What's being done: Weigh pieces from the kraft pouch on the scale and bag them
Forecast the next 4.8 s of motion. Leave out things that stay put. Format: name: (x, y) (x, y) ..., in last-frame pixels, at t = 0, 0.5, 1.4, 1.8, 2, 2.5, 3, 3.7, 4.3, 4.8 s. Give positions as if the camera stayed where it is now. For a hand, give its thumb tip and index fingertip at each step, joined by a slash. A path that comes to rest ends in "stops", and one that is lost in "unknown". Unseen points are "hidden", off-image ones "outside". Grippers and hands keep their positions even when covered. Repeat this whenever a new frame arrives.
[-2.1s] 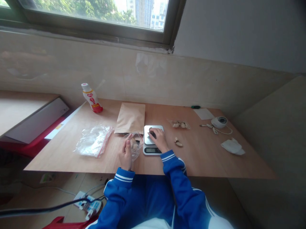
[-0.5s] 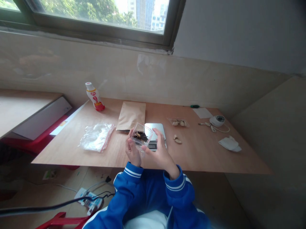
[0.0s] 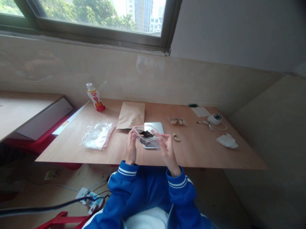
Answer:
clear zip bag with dried pieces: (146, 136) (145, 146) (149, 147) (150, 148) (150, 148) (151, 143) (151, 141) (147, 143) (147, 145) (146, 147)
left hand: (134, 133)/(137, 128) (135, 137)/(138, 139) (129, 133)/(135, 136) (130, 135)/(131, 136) (131, 135)/(132, 136) (132, 134)/(133, 135) (134, 135)/(134, 135) (141, 139)/(142, 136) (143, 141)/(143, 139) (143, 142)/(143, 140)
right hand: (159, 138)/(159, 137) (162, 139)/(159, 141) (169, 138)/(161, 137) (168, 140)/(164, 140) (168, 141)/(165, 141) (170, 139)/(167, 138) (172, 138)/(169, 136) (145, 137)/(143, 138) (145, 138)/(145, 140) (146, 139)/(146, 141)

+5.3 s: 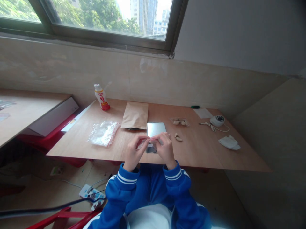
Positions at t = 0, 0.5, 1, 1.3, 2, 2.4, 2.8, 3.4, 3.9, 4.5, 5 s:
left hand: (148, 142)/(148, 139) (147, 141)/(148, 139) (149, 142)/(151, 141) (150, 142)/(151, 140) (149, 141)/(148, 139) (143, 140)/(142, 138) (148, 142)/(146, 140) (145, 142)/(143, 140) (147, 142)/(146, 141) (148, 144)/(148, 142) (145, 143)/(144, 142)

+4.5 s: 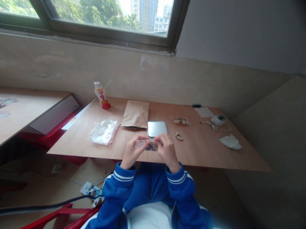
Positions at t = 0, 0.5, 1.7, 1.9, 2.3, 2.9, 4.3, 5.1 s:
clear zip bag with dried pieces: (148, 145) (148, 144) (145, 146) (146, 147) (147, 146) (155, 144) (183, 124) (183, 124)
pale dried slices: (179, 136) (179, 136) (179, 136) (179, 136) (179, 136) (179, 136) (163, 126) (159, 128)
left hand: (149, 142)/(149, 141) (146, 142)/(145, 141) (142, 142)/(143, 142) (137, 140)/(141, 140) (133, 136)/(139, 139) (140, 134)/(147, 136) (132, 138)/(133, 137) (129, 122)/(131, 119)
right hand: (157, 139)/(154, 143) (152, 141)/(151, 141) (155, 139)/(153, 144) (154, 141)/(154, 141) (158, 140)/(156, 140) (170, 139)/(166, 139) (163, 128)/(163, 122) (135, 137)/(133, 129)

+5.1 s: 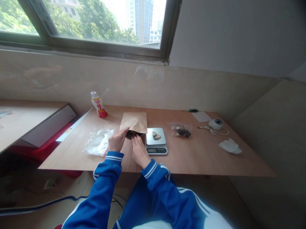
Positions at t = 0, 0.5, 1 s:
right hand: (132, 147)/(130, 138) (135, 139)/(133, 137) (134, 146)/(130, 140)

